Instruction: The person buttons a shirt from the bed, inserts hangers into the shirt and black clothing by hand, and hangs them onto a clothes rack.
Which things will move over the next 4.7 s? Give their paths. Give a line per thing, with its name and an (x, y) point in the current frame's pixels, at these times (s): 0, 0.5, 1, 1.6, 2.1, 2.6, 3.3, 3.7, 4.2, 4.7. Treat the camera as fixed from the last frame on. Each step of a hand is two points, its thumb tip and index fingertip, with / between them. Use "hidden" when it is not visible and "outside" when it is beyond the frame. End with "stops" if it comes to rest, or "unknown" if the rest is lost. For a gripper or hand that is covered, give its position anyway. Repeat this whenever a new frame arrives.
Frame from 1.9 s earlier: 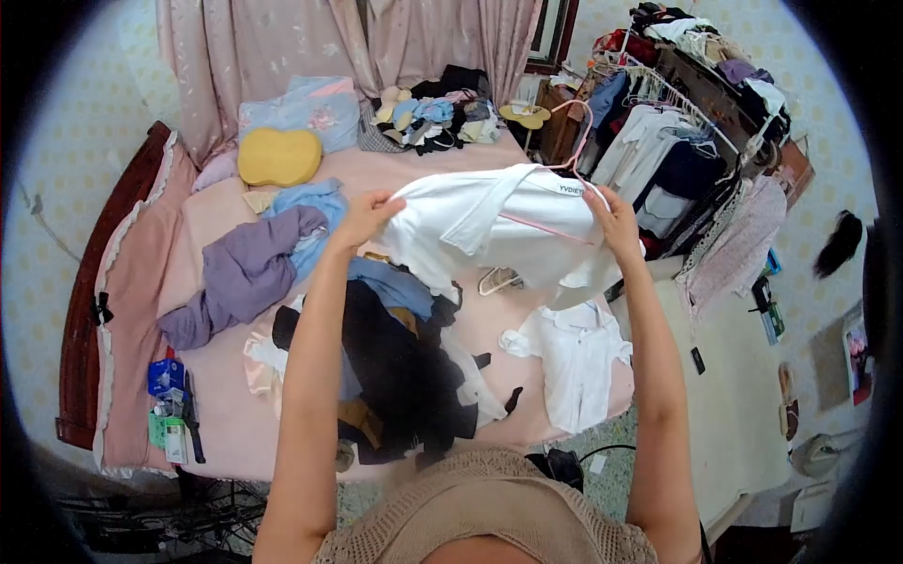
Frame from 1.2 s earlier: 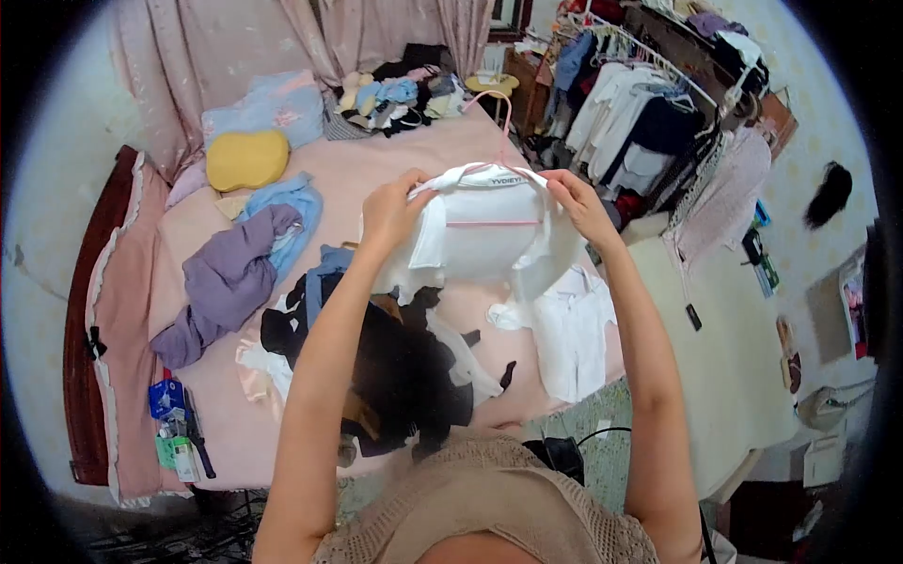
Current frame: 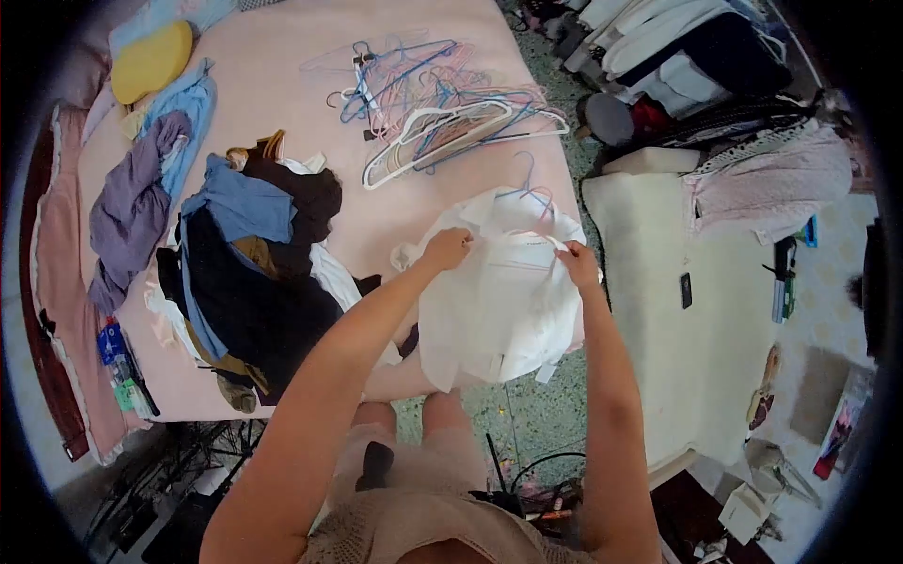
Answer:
white shirt: (497, 303) (486, 287) (485, 303) stops
black garment: (254, 313) (254, 313) (270, 322) (257, 311) (269, 324) (232, 338) (126, 426) (102, 506) (89, 455) (96, 457)
pink wire hanger: (529, 243) (527, 230) (518, 215) stops
blue long-sleeved garment: (237, 209) (237, 209) (237, 209) (237, 209) (211, 231) (168, 321) stops
left hand: (469, 248)/(468, 242) (427, 233)/(427, 228) (228, 270)/(203, 268) (275, 340)/(265, 333) (213, 299)/(212, 297) (202, 312)/(172, 266) unknown
right hand: (556, 253)/(559, 254) (548, 230)/(555, 226) (397, 265)/(402, 261) (252, 300)/(260, 292) (252, 290)/(261, 287) (136, 325)/(149, 299) (229, 308)/(223, 301) (73, 450)/(35, 389) (55, 315)/(57, 275) (95, 391)/(88, 325)

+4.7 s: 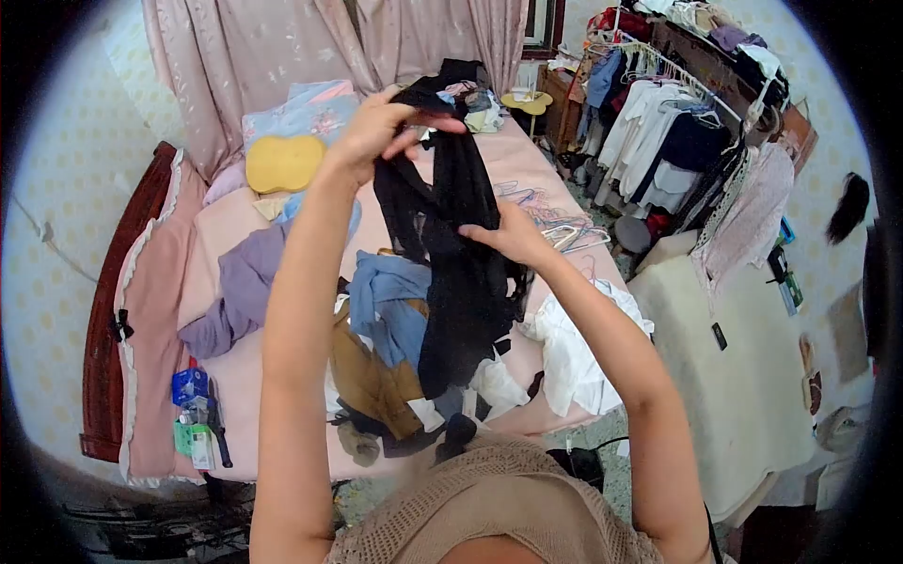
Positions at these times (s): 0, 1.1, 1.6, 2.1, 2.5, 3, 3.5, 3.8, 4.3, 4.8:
black garment: (454, 254) (475, 222) (457, 254) (467, 257) (476, 255) (454, 269) (468, 236) (465, 293) (480, 307) (495, 301)
left hand: (421, 109)/(442, 114) (315, 139)/(315, 146) (456, 178)/(450, 172) (463, 195)/(477, 179) (425, 185)/(445, 170) (366, 157)/(389, 172) (333, 173)/(336, 161) (371, 267)/(379, 270) (418, 284)/(420, 265) (491, 266)/(492, 249)
right hand: (466, 232)/(471, 209) (578, 194)/(587, 199) (482, 208)/(514, 210) (495, 161)/(492, 148) (505, 161)/(497, 181) (586, 127)/(563, 126) (630, 151)/(606, 130) (609, 249)/(585, 258) (550, 270)/(549, 284) (502, 275)/(503, 277)

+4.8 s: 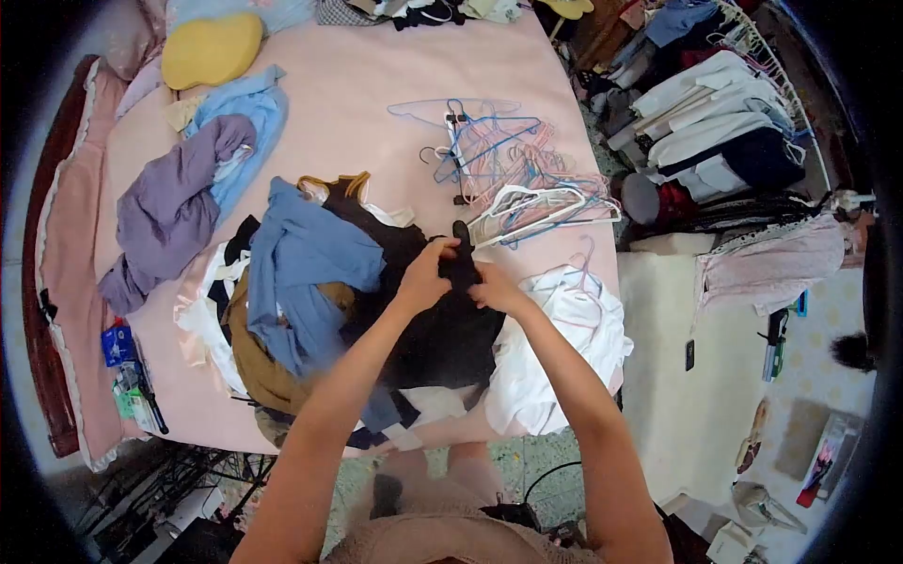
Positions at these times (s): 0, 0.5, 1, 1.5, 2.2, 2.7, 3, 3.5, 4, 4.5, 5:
black garment: (440, 331) (445, 326) (446, 324) (452, 329) (444, 399) (435, 447) (426, 475) (444, 454) (434, 503) (418, 529) (516, 540)
white plastic hanger: (525, 214) (515, 216) (505, 237) (510, 255) (509, 354) (527, 397) (508, 465) (482, 406) (464, 471) (522, 504) (759, 435)
left hand: (446, 276)/(454, 246) (445, 299)/(444, 282) (442, 308)/(439, 290) (449, 315)/(450, 293) (394, 354)/(418, 334) (378, 428)/(374, 383) (387, 438)/(424, 433) (273, 391)/(275, 380) (292, 403)/(296, 388) (304, 470)/(313, 452) outside/(519, 455)
right hand: (460, 285)/(463, 281) (521, 206)/(523, 193) (517, 212)/(517, 201) (543, 243)/(544, 234) (550, 346)/(551, 344) (601, 420)/(616, 405) (546, 470)/(565, 439) (617, 420)/(625, 408) (632, 501)/(631, 474) (625, 508)/(646, 484) (752, 510)/(752, 495)

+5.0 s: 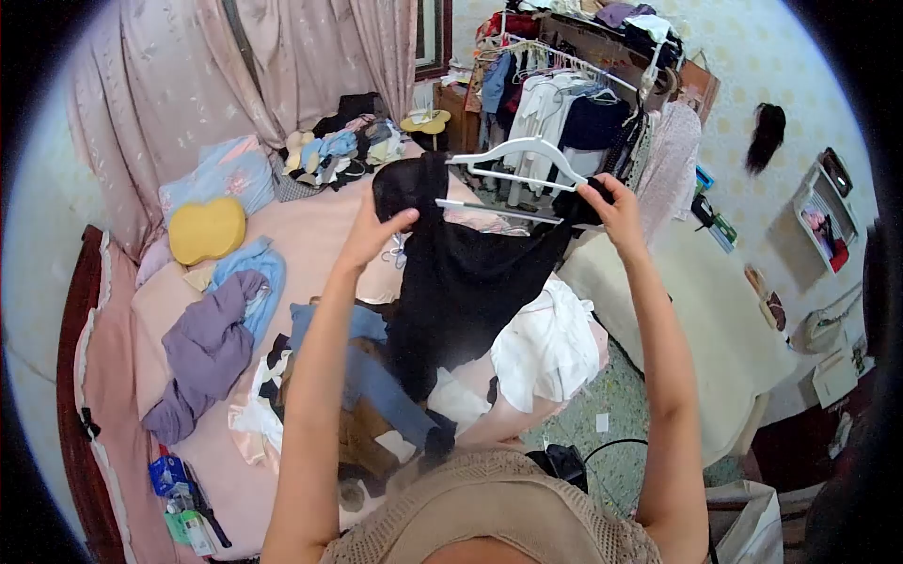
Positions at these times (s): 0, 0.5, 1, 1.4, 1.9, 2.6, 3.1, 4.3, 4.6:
white shirt: (546, 348) (546, 348) (546, 348) (546, 348) (546, 348) (526, 318) (574, 320) (697, 301) (749, 261)
white shirt: hidden hidden hidden (545, 277) (545, 277) (579, 290) (586, 290) (717, 315) (759, 272)
black garment: (466, 275) (560, 276) (596, 331) (554, 347) (544, 354) (543, 351) (545, 352) (664, 297) (716, 254)
white plastic hanger: (519, 169) (622, 185) (618, 238) (542, 290) (529, 296) (526, 293) (535, 303) (690, 286) (734, 235)
pink wire hanger: hidden hidden hidden (521, 280) (521, 280) (517, 274) (526, 292) (705, 238) (740, 207)
blue wire hanger: (521, 273) (521, 273) (521, 273) (521, 273) (521, 273) (519, 271) (530, 289) (712, 235) (744, 201)
left hand: (416, 212)/(394, 177) (553, 355)/(542, 335) (585, 393)/(593, 383) (523, 326)/(515, 327) (520, 293)/(515, 288) (518, 287)/(516, 279) (533, 292)/(530, 286) (717, 247)/(713, 247) (750, 211)/(747, 211)
right hand: (582, 189)/(586, 193) (683, 213)/(683, 215) (663, 245)/(663, 248) (570, 288)/(575, 288) (548, 295)/(550, 291) (532, 284)/(532, 271) (539, 298)/(540, 295) (704, 275)/(701, 276) (742, 234)/(741, 237)

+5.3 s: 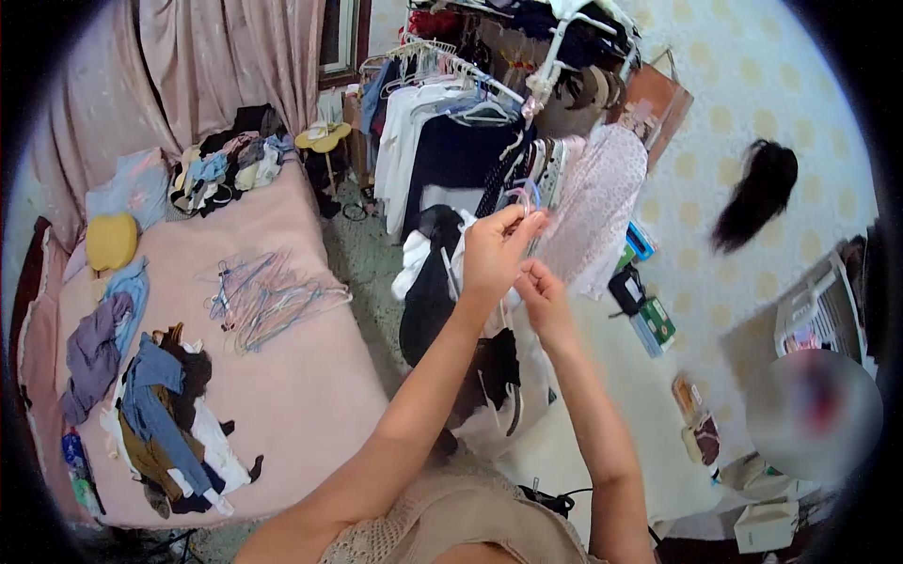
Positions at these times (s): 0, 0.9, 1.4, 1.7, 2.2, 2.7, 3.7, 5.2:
white shirt: (519, 381) (456, 154) (464, 130) (456, 115) (452, 101) (451, 114) (435, 110) (414, 150)
white shirt: (539, 374) (468, 157) (471, 141) (473, 156) (465, 140) (455, 104) (445, 104) (443, 132)
black garment: (437, 324) (436, 165) (440, 133) (441, 126) (447, 114) (445, 232) stops
white plastic hanger: (459, 275) (473, 128) (476, 94) (481, 96) (479, 86) (473, 96) (454, 81) hidden
pink wire hanger: (521, 204) (481, 109) (497, 96) (506, 102) (506, 97) (496, 87) (479, 90) hidden
blue wire hanger: (532, 197) (496, 102) (508, 92) (517, 121) (511, 97) (499, 90) (486, 92) hidden
left hand: (536, 217)/(542, 215) (484, 85)/(492, 92) (499, 79)/(508, 85) (511, 91)/(519, 96) (512, 80)/(520, 86) (503, 98)/(511, 89) (479, 82)/(485, 75) (391, 157)/(381, 150)
right hand: (514, 272)/(512, 276) (487, 119)/(486, 125) (500, 107)/(497, 110) (504, 135)/(505, 140) (489, 116)/(492, 121) (495, 93)/(505, 78) (479, 89)/(491, 78) (482, 91)/(492, 80)

